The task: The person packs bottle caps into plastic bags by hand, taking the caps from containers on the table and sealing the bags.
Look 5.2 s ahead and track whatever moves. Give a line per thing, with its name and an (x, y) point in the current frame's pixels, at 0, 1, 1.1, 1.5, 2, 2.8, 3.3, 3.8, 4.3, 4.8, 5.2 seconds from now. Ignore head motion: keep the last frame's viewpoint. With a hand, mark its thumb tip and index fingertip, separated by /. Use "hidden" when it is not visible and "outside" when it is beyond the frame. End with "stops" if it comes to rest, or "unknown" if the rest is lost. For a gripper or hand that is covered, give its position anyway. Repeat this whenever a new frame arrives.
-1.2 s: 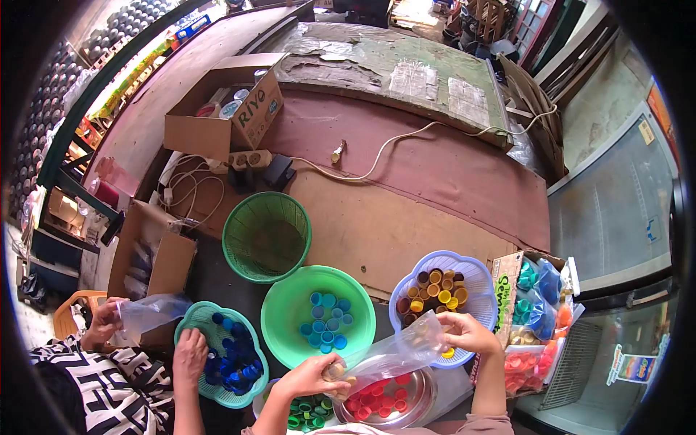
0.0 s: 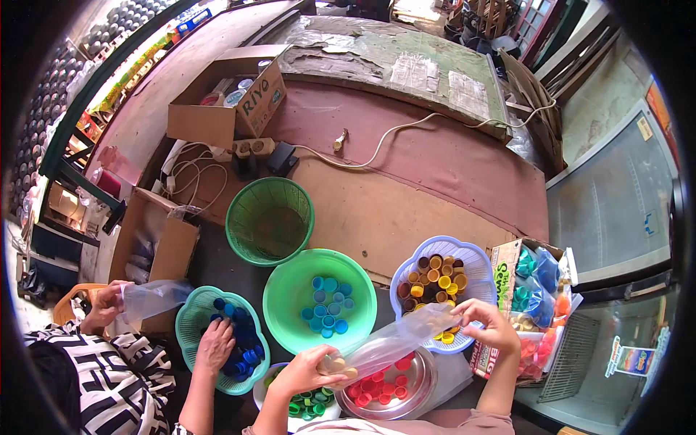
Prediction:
clear plastic bag with gold bottle caps: (389, 344) (394, 338) (397, 342) (398, 352) (397, 346) (406, 340) (396, 327) (384, 356) (365, 342) (362, 341) (373, 349)
left hand: (346, 379)/(337, 356) (348, 377)/(343, 355) (352, 379)/(346, 355) (359, 385)/(357, 359) (360, 382)/(353, 359) (369, 387)/(363, 368) (354, 370)/(365, 367) (353, 385)/(354, 379) (342, 384)/(341, 377) (347, 367)/(339, 365) (350, 371)/(344, 372)
right hand: (457, 336)/(459, 315) (456, 331)/(456, 319) (454, 336)/(452, 316) (440, 330)/(433, 321) (442, 320)/(444, 309) (487, 313)/(498, 289) (400, 367)/(396, 363) (409, 373)/(406, 371) (388, 369)/(386, 367) (384, 357)/(380, 361) (383, 366)/(383, 357)

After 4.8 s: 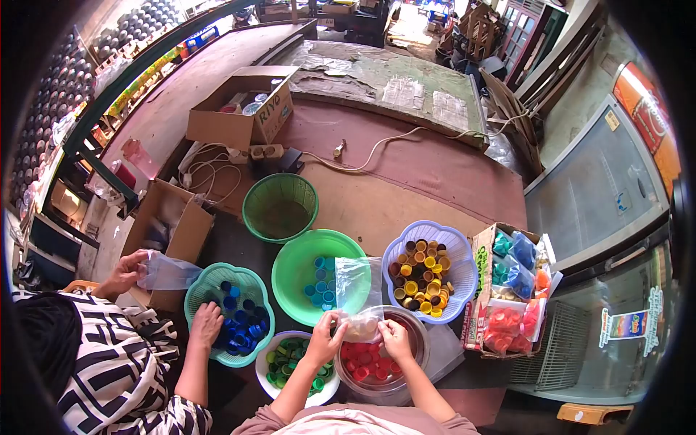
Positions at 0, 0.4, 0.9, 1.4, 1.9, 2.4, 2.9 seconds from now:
clear plastic bag with gold bottle caps: (359, 304) (369, 308) (368, 310) (368, 321) (374, 359) (388, 357) (386, 363)
left hand: (346, 325)/(339, 324) (349, 329)/(344, 330) (352, 326)/(340, 310) (344, 323)/(344, 318) (348, 350)/(350, 352) (373, 355)/(371, 348) (367, 358)/(372, 359)
right hand: (379, 323)/(376, 329) (378, 324)/(378, 319) (380, 328)/(378, 322) (388, 328)/(382, 331) (398, 351)/(391, 354) (413, 350)/(407, 354) (410, 357)/(408, 354)

